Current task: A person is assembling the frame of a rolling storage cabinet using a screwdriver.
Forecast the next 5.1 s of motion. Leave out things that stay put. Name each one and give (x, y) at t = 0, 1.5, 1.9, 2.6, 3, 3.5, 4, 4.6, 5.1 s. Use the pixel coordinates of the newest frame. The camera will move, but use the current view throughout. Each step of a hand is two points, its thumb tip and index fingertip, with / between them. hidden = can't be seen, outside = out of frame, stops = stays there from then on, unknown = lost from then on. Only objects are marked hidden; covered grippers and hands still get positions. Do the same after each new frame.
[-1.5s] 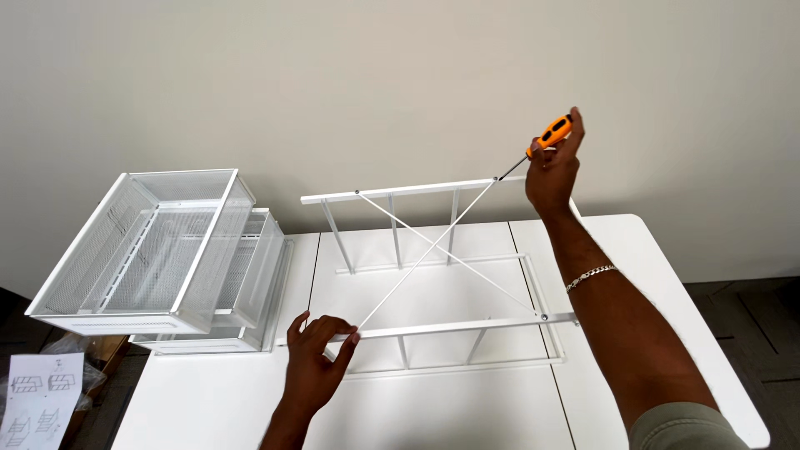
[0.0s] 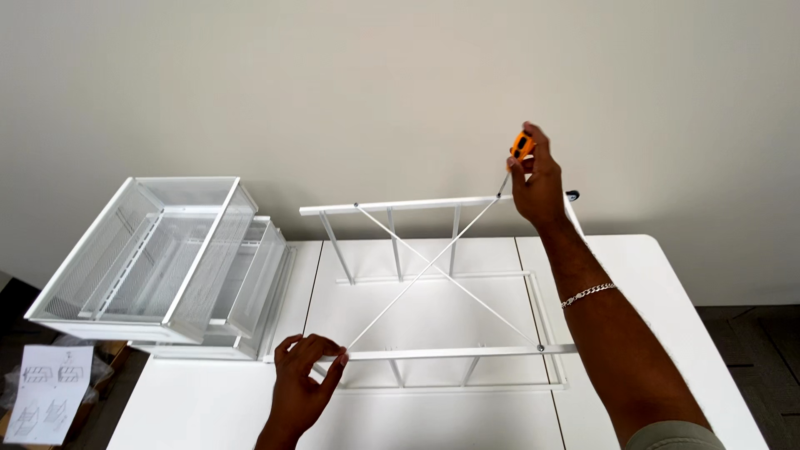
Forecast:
orange and black screwdriver: (518, 155) (503, 164) (497, 165) (489, 171) (493, 163) (492, 167) (396, 155) (372, 175) (367, 175)
left hand: (343, 355)/(343, 357) (338, 356)/(337, 356) (339, 357)/(338, 358) (334, 356)/(332, 358) (335, 358)/(333, 359) (336, 358)/(334, 359) (345, 363)/(349, 360) (303, 366)/(312, 349) (301, 367)/(312, 349)
right hand: (517, 155)/(526, 125) (480, 137)/(513, 138) (482, 149)/(505, 146) (475, 154)/(488, 153) (481, 139)/(497, 142) (484, 140)/(495, 145) (407, 156)/(407, 146) (382, 159)/(381, 158) (376, 161)/(376, 159)

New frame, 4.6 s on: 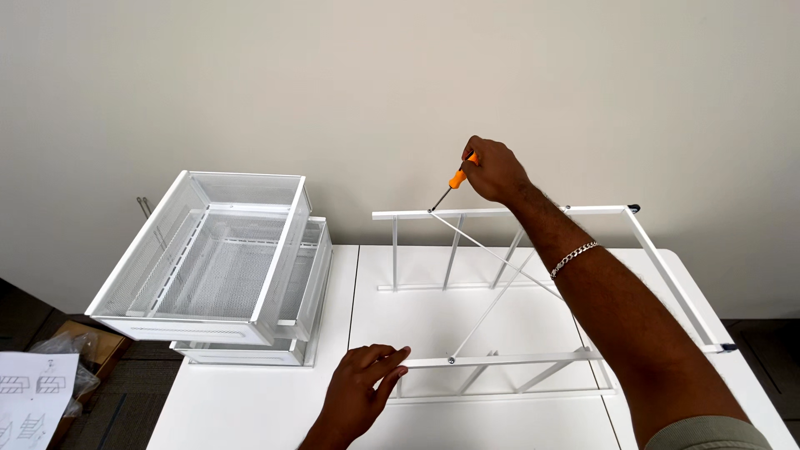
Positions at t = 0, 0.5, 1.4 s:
orange and black screwdriver: (458, 179) (452, 179) (429, 175)
right hand: (471, 163)/(467, 163) (464, 165)/(461, 164) (425, 169)/(440, 168)

